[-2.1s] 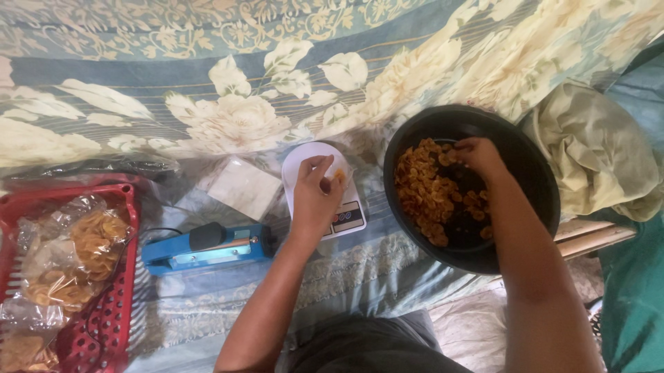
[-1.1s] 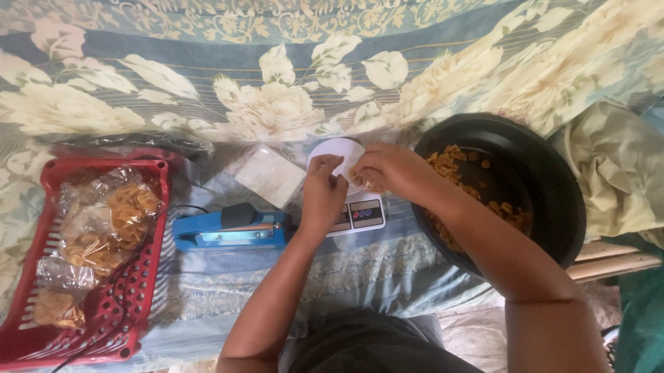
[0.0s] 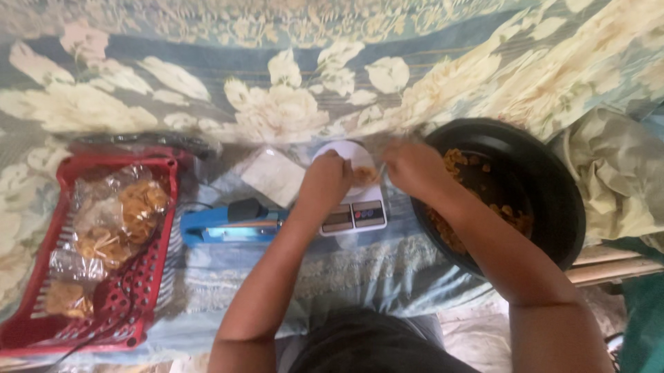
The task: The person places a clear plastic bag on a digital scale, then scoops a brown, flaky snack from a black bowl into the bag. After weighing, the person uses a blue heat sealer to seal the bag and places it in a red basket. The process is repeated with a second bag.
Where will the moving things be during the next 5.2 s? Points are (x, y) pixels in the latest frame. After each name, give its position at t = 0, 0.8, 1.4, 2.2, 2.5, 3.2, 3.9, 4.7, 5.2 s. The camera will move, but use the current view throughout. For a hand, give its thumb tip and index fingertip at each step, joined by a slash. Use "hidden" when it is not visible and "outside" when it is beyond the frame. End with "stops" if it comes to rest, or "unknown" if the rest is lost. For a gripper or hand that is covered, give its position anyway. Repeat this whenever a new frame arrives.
clear plastic snack bag: (362, 174) (374, 164) (372, 165) (370, 169) (363, 170) (367, 178) (365, 169) (364, 169) (365, 174)
left hand: (349, 162)/(341, 174) (368, 164)/(367, 149) (358, 160)/(365, 144) (355, 162)/(362, 144) (348, 166)/(357, 147) (355, 175)/(362, 156) (347, 168)/(353, 148) (347, 168)/(353, 145) (348, 171)/(355, 150)
right hand: (392, 161)/(383, 158) (434, 160)/(430, 152) (473, 185)/(461, 173) (477, 201)/(471, 194) (468, 190)/(469, 182) (411, 168)/(412, 157) (453, 170)/(457, 166) (464, 179)/(458, 168) (443, 186)/(442, 180)

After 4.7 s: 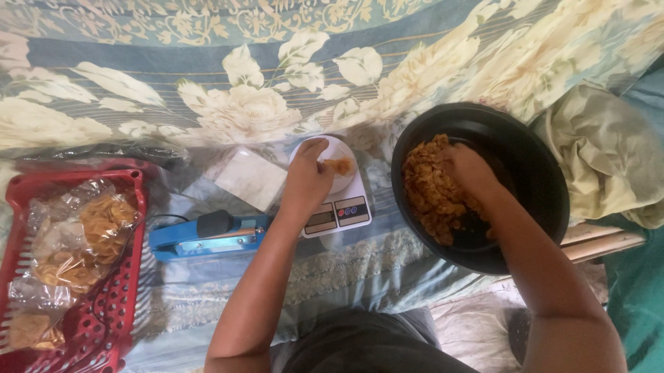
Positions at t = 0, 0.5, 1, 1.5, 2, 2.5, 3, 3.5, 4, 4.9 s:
clear plastic snack bag: (340, 166) (342, 171) (340, 171) (344, 176) (344, 178) (347, 180) (342, 169) (345, 175) (349, 180) (344, 169)
left hand: (323, 166)/(327, 142) (325, 170)/(330, 146) (323, 172)/(327, 149) (328, 176)/(333, 153) (328, 179)/(334, 155) (333, 175)/(340, 151) (326, 168)/(332, 144) (330, 174)/(335, 151) (333, 178)/(339, 153) (330, 165)/(334, 143)
right hand: (443, 167)/(436, 157) (423, 175)/(422, 169) (426, 174)/(429, 168) (442, 164)/(443, 158) (418, 160)/(419, 154) (363, 160)/(358, 152) (426, 200)/(420, 188) (436, 169)/(434, 164) (419, 160)/(418, 157) (414, 152)/(413, 148)

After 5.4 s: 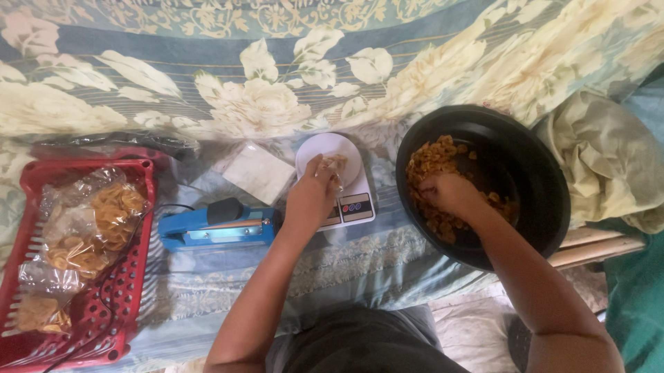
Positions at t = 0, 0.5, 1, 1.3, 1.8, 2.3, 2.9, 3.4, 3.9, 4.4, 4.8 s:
clear plastic snack bag: (333, 169) (336, 169) (333, 172) (333, 169) (347, 178) (336, 165) (333, 143) (328, 167) (326, 165) (335, 158) (343, 161)
left hand: (333, 184)/(333, 169) (332, 181)/(338, 173) (323, 210)/(334, 197) (330, 208)/(339, 187) (342, 160)/(350, 151) (318, 155)/(336, 144) (313, 153)/(327, 139) (320, 171)/(332, 158) (314, 191)/(331, 176) (311, 173)/(314, 163) (329, 172)/(326, 165)
right hand: (426, 192)/(423, 187) (424, 180)/(424, 174) (428, 181)/(429, 176) (427, 178)/(426, 174) (396, 170)/(399, 164) (346, 156)/(346, 144) (354, 157)/(343, 148) (418, 148)/(413, 139) (417, 169)/(410, 153) (362, 163)/(361, 158) (371, 170)/(376, 168)

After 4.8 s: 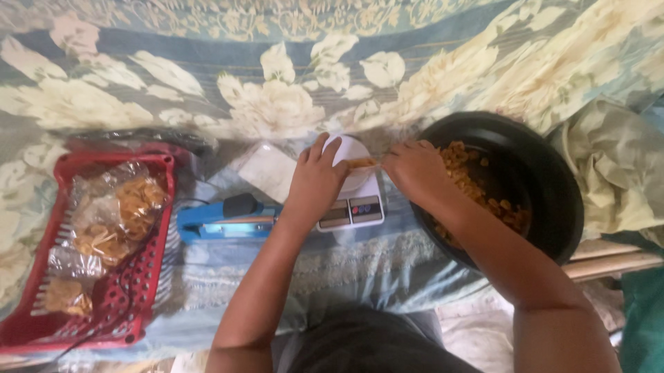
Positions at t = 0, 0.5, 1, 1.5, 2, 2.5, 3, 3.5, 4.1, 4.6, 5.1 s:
clear plastic snack bag: (360, 164) (365, 179) (372, 168) (374, 161) (378, 164) (361, 172) (364, 177) (355, 180) (350, 187) (325, 203) (228, 198)
left hand: (346, 173)/(343, 166) (351, 181)/(347, 173) (357, 161)/(362, 138) (340, 154)/(330, 131) (355, 181)/(351, 166) (358, 179)/(353, 162) (344, 169)/(354, 163) (335, 164)/(354, 166) (327, 171)/(344, 169) (281, 210)/(294, 202) (221, 247)/(214, 229)
right hand: (386, 173)/(391, 172) (384, 190)/(390, 187) (398, 166)/(393, 154) (402, 142)/(392, 139) (401, 143)/(392, 143) (384, 165)/(388, 141) (385, 160)/(381, 153) (372, 173)/(372, 154) (369, 174)/(360, 165) (327, 179)/(317, 180) (228, 223)/(218, 211)

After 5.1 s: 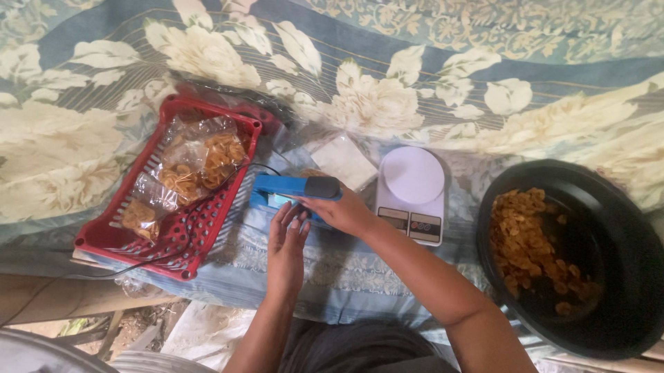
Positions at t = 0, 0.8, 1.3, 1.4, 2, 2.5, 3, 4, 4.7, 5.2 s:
clear plastic snack bag: (313, 178) (297, 178) (297, 176) (297, 176) (294, 175) (299, 180) (303, 178) (304, 178) (299, 182) (298, 181)
left hand: (294, 222)/(290, 203) (291, 214)/(284, 203) (296, 212)/(282, 201) (297, 213)/(281, 200) (296, 212)/(271, 199) (298, 213)/(271, 199) (284, 216)/(279, 212) (300, 208)/(306, 214) stops
right hand: (306, 202)/(301, 188) (315, 231)/(295, 211) (305, 223)/(289, 194) (296, 218)/(283, 190) (336, 178)/(318, 161) (327, 209)/(316, 194) (329, 209)/(319, 195) (332, 212)/(322, 196) (318, 203)/(304, 186) (323, 215)/(311, 197)

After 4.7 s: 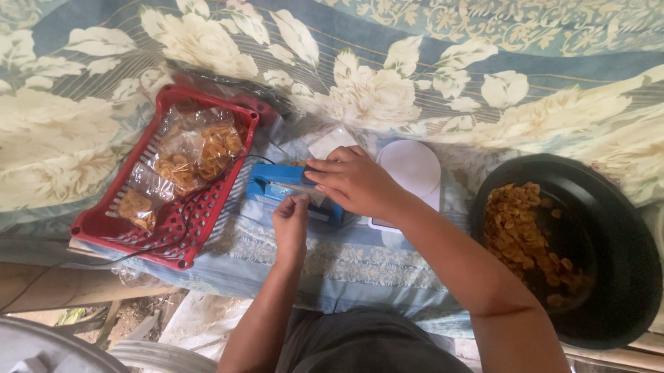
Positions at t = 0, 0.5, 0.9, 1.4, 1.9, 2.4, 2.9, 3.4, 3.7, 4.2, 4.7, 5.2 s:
clear plastic snack bag: (303, 173) (302, 172) (308, 175) (313, 175) (314, 174) (313, 174) (311, 173) (369, 204) (435, 205) (442, 206) (369, 162) (196, 138)
left hand: (304, 197)/(310, 203) (305, 198)/(309, 205) (307, 201)/(315, 205) (313, 205)/(318, 207) (313, 205)/(318, 208) (313, 204)/(318, 206) (311, 203)/(317, 204) (379, 191)/(383, 196) (429, 187)/(426, 180) (432, 201)/(438, 191) (350, 163)/(357, 160) (207, 135)/(194, 116)
right hand: (321, 193)/(308, 176) (327, 205)/(314, 187) (332, 212)/(321, 193) (332, 208)/(325, 194) (334, 207)/(325, 193) (333, 205)/(325, 190) (331, 206)/(323, 190) (388, 217)/(392, 171) (425, 210)/(422, 192) (443, 207)/(432, 194) (439, 207)/(424, 181) (372, 195)/(364, 187)

